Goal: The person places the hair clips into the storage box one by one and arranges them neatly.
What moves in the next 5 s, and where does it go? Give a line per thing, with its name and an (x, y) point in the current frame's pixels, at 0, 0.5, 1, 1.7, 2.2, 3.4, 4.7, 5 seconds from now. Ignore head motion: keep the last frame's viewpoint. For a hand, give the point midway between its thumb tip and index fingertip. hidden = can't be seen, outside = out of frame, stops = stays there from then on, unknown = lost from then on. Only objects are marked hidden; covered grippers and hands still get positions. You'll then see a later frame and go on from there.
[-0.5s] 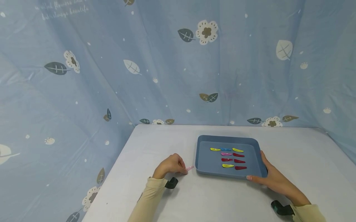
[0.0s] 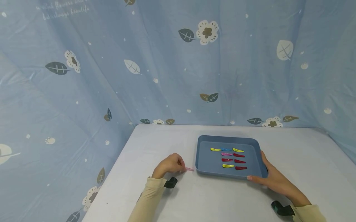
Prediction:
light pink hair clip: (189, 170) (185, 167) (185, 162) (186, 153) (194, 150) (208, 145) (215, 149) (216, 150)
left hand: (183, 172) (180, 165) (179, 161) (182, 153) (188, 150) (202, 145) (209, 149) (210, 150)

